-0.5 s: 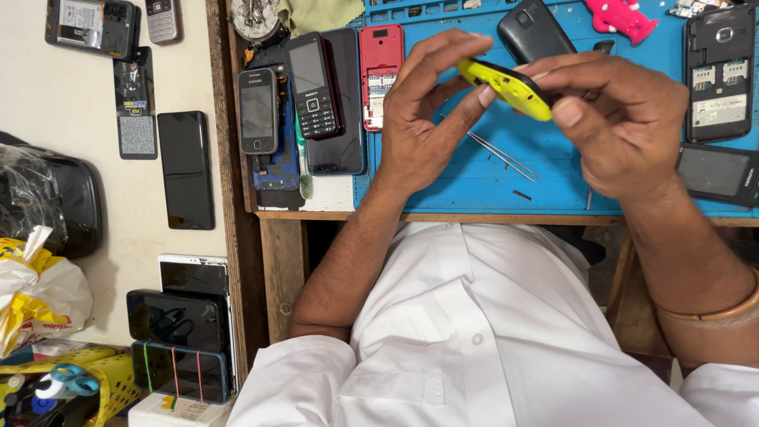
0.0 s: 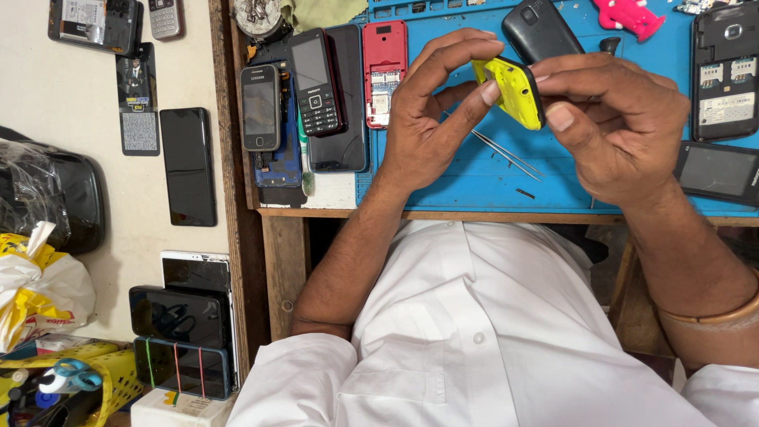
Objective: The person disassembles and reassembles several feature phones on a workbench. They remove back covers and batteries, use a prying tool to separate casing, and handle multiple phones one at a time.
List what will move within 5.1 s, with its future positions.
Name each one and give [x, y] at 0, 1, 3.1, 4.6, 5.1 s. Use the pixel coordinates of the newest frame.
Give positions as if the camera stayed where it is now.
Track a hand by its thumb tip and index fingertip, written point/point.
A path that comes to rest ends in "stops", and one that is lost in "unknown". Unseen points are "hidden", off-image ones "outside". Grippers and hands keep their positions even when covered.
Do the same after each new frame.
yellow and black feature phone: [511, 93] [523, 99] [493, 109] [480, 103] [480, 103]
red feature phone without back cover: [384, 75] [384, 75] [390, 81] [436, 79] [444, 78]
left hand: [491, 92]/[492, 59] [504, 95]/[508, 54] [425, 81]/[373, 19] [387, 45]/[416, 35] [404, 73]/[444, 35]
right hand: [552, 109]/[547, 83] [558, 84]/[559, 19] [488, 138]/[500, 115] [484, 129]/[484, 79] [504, 111]/[490, 79]

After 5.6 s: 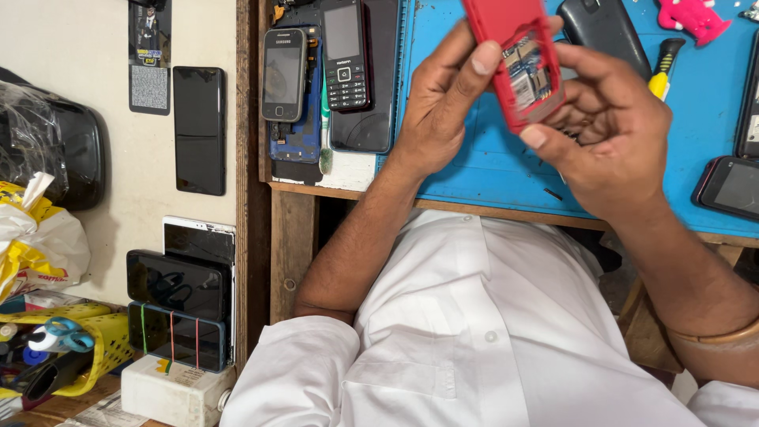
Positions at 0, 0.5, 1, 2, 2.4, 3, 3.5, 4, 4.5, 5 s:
red feature phone without back cover: [515, 52] [525, 54] [521, 73] [517, 77] [515, 80] [509, 87] [512, 93] [515, 90] [520, 87] [522, 85]
left hand: [482, 60]/[511, 27] [483, 64]/[509, 35] [522, 93]/outside [528, 109]/outside [531, 119]/outside [487, 85]/[487, 8] [489, 90]/[494, 16] [493, 82]/[489, 9] [515, 97]/outside [500, 84]/outside
right hand: [533, 126]/[553, 57] [540, 119]/[561, 65] [516, 155]/[551, 90] [515, 159]/[543, 79] [521, 154]/[538, 83] [515, 162]/[530, 84] [527, 152]/[529, 86] [548, 142]/[537, 82] [535, 161]/[545, 82] [547, 164]/[546, 85]

